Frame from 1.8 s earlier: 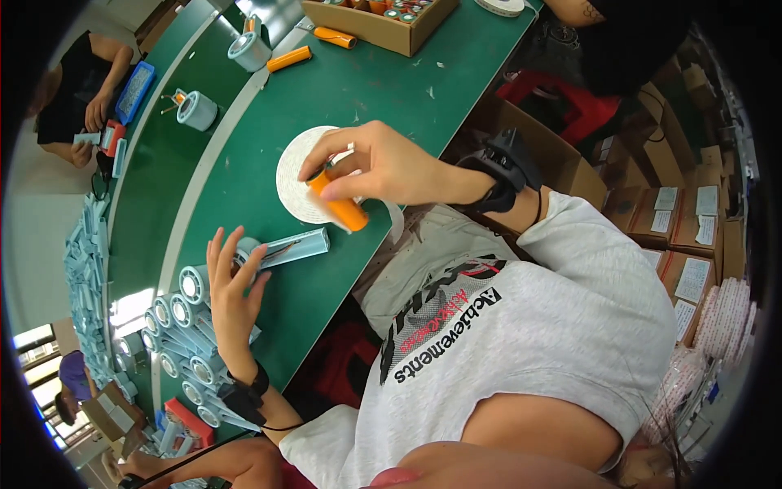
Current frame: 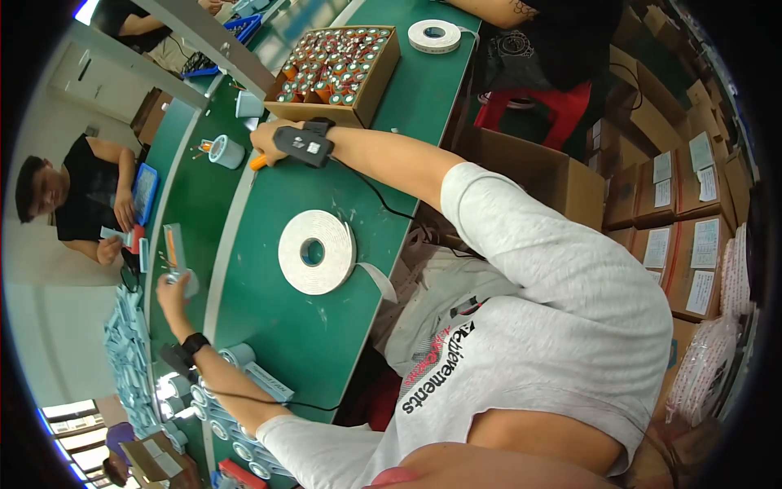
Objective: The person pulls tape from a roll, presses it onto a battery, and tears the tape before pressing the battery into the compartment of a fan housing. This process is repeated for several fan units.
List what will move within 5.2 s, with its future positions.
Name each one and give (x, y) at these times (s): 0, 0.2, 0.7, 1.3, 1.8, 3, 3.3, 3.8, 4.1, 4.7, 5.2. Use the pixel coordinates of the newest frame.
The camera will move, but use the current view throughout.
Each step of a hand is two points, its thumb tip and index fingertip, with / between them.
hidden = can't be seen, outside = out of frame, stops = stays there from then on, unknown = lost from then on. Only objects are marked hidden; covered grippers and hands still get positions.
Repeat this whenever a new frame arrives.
white foam tape roll: (316, 252) (316, 252) (306, 265) (249, 285) (288, 270) (312, 258) stops
orange battery: (171, 249) (204, 207) (204, 207) (204, 207) (204, 207) (204, 207) (204, 207) (204, 207) (204, 207) (204, 207) hidden
light blue fan housing: (180, 269) (207, 227) stops
orange battery: (259, 161) (278, 141) (393, 220) (408, 162) (273, 226) (273, 351) (268, 366) (262, 384) (259, 392) (188, 260) (215, 212)
light blue fan housing: hidden hidden (245, 358) (245, 358) (245, 358) (285, 361) (264, 366) (255, 382) (253, 389) (184, 281) (224, 243)
orange battery: (304, 130) (304, 130) (304, 130) (304, 130) (304, 130) (304, 130) (304, 130) (304, 130) (304, 130) (312, 152) (321, 177)
left hand: (186, 275)/(172, 272) (218, 231)/(180, 225) (299, 259)/(277, 231) (241, 289)/(206, 281) (274, 274)/(241, 253) (283, 361)/(272, 345) (292, 357)/(282, 349) (269, 356)/(267, 357) (273, 355)/(268, 355) (191, 294)/(171, 277) (273, 243)/(246, 219)
right hand: (264, 155)/(270, 146) (276, 140)/(272, 144) (380, 258)/(379, 244) (395, 155)/(372, 160) (266, 231)/(268, 235) (295, 319)/(277, 311) (296, 361)/(278, 358) (304, 366)/(283, 361) (315, 373)/(288, 360) (287, 133)/(291, 127) (311, 176)/(304, 183)

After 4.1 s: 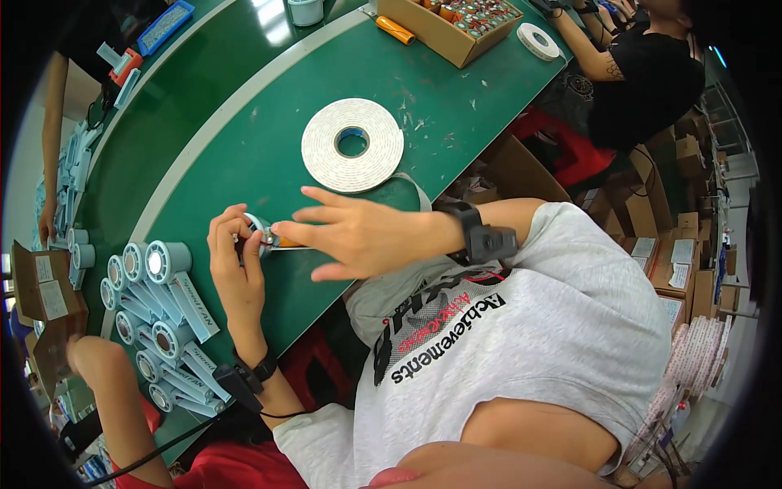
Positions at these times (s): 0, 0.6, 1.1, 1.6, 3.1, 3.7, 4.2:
white foam tape roll: (352, 145) (352, 145) (352, 145) (285, 119) (324, 137) stops
orange battery: (288, 242) (243, 14) outside stops
light blue fan housing: (264, 236) (217, 34) outside stops
orange battery: (395, 29) (403, 40) (414, 53) (420, 157) (455, 80) (365, 165) (361, 179)
light blue fan housing: (176, 275) (176, 275) (176, 275) (176, 275) (184, 271) (299, 234) (327, 235)
left hand: (252, 230)/(246, 227) (173, 110)/(159, 81) (321, 89)/(306, 47) (307, 102)/(275, 72) (184, 268)/(154, 232) (275, 222)/(238, 217) (316, 248)/(298, 196)
right hand: (310, 274)/(284, 238) outside (437, 34)/(417, 38) (451, 178)/(436, 161) (481, 56)/(449, 45) (390, 147)/(343, 134) (373, 135)/(339, 162)

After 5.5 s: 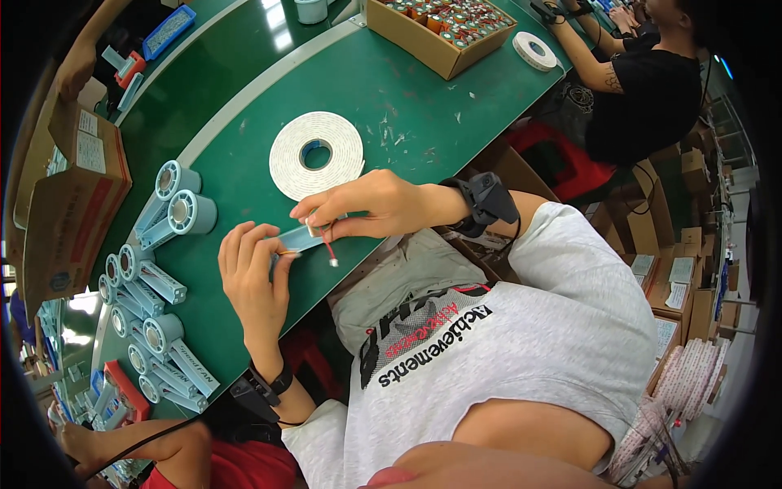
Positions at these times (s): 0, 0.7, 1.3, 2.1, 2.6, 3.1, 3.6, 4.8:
orange battery: (323, 222) (293, 233) (277, 238) (282, 205) (320, 147) (541, 147) hidden outside
light blue fan housing: (286, 244) (282, 230) (243, 236) (268, 205) (297, 175) (467, 155) (280, 27) (566, 11)
left hand: (284, 248)/(274, 246) (268, 235)/(265, 243) (268, 244)/(265, 250) (262, 243)/(262, 248) (271, 239)/(268, 239) (278, 246)/(271, 167) (251, 45)/(228, 28) (353, 149)/(363, 138)
right hand: (335, 235)/(317, 222) (343, 244)/(326, 234) (313, 250)/(286, 243) (301, 258)/(291, 240) (317, 284)/(292, 243) (485, 100)/(484, 85) (532, 89)/(525, 88) outside

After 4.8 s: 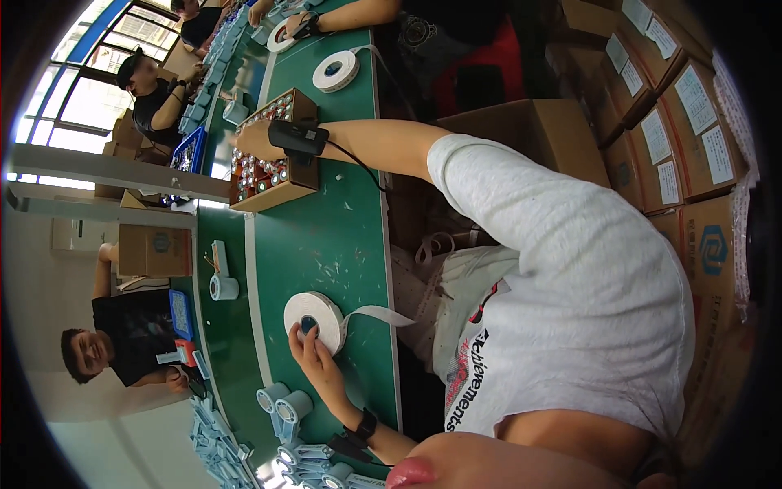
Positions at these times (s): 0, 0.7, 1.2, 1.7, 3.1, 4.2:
brown cardboard divider: hidden hidden (239, 163) (249, 151) (208, 101) hidden
right hand: (249, 160)/(239, 158) (249, 153)/(234, 151) (235, 160)/(220, 164) (245, 144)/(226, 140) (223, 88)/(217, 74) (275, 160)/(251, 138)

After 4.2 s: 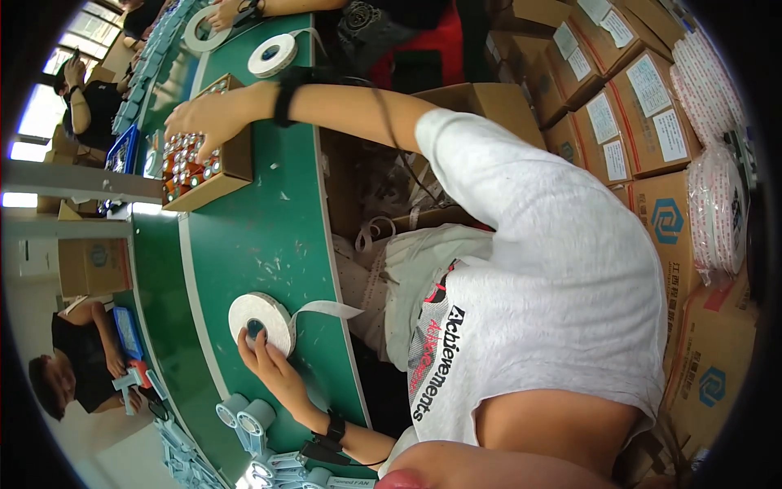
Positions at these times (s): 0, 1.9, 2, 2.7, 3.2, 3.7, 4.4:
handful of orange batteries: hidden hidden hidden (178, 199) (152, 258) (208, 245) (208, 245)
left hand: (267, 339)/(262, 325) (276, 376)/(264, 367) (281, 379)/(269, 369) (262, 409)/(257, 395) (277, 354)/(259, 339) (272, 354)/(254, 338) (269, 348)/(250, 331)
right hand: (203, 151)/(178, 128) (178, 211)/(180, 199) (178, 215)/(180, 202) (175, 221)/(172, 208) (134, 287)/(135, 269) (168, 208)/(147, 199) (177, 203)/(163, 208)

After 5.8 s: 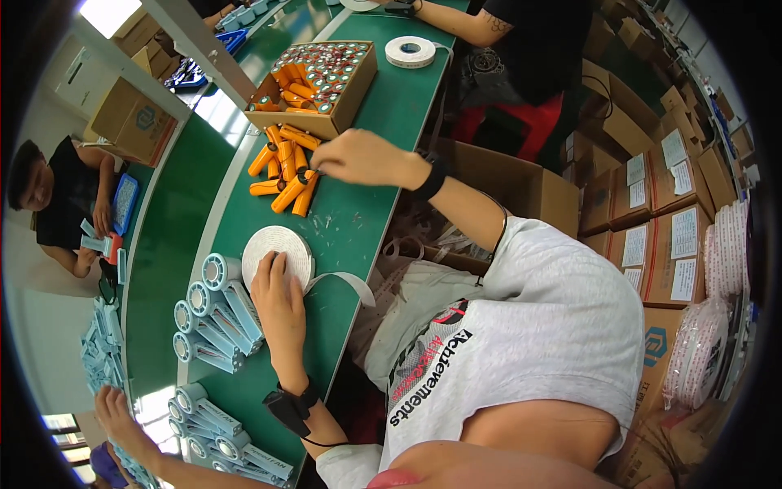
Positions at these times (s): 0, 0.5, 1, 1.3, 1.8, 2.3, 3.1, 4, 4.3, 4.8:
white foam tape roll: (277, 260) (276, 264) (264, 297) (268, 294) (195, 312) (189, 330) (250, 282) (285, 217) stops
orange battery: (266, 187) (288, 169) (268, 224) (249, 243) (270, 236) (339, 229) (242, 226) (382, 152) (361, 225) (297, 293)
light blue fan housing: (227, 285) (227, 285) (227, 285) (227, 285) (227, 285) (227, 285) hidden (230, 286) (289, 303) (278, 301)
left hand: (292, 280)/(282, 255) (275, 254)/(266, 220) (279, 262)/(252, 234) (259, 263)/(243, 250) (185, 312)/(157, 315) (179, 326)/(154, 325) (238, 282)/(203, 255) (240, 282)/(217, 248) (279, 300)/(253, 268) (295, 322)/(293, 302)
right hand: (336, 178)/(316, 163) (299, 175)/(293, 159) (268, 240)/(259, 212) (248, 261)/(245, 244) (261, 282)/(257, 260) (330, 262)/(336, 251) (239, 243)/(243, 240) (385, 170)/(374, 148) (356, 229)/(346, 215) (318, 309)/(309, 301)

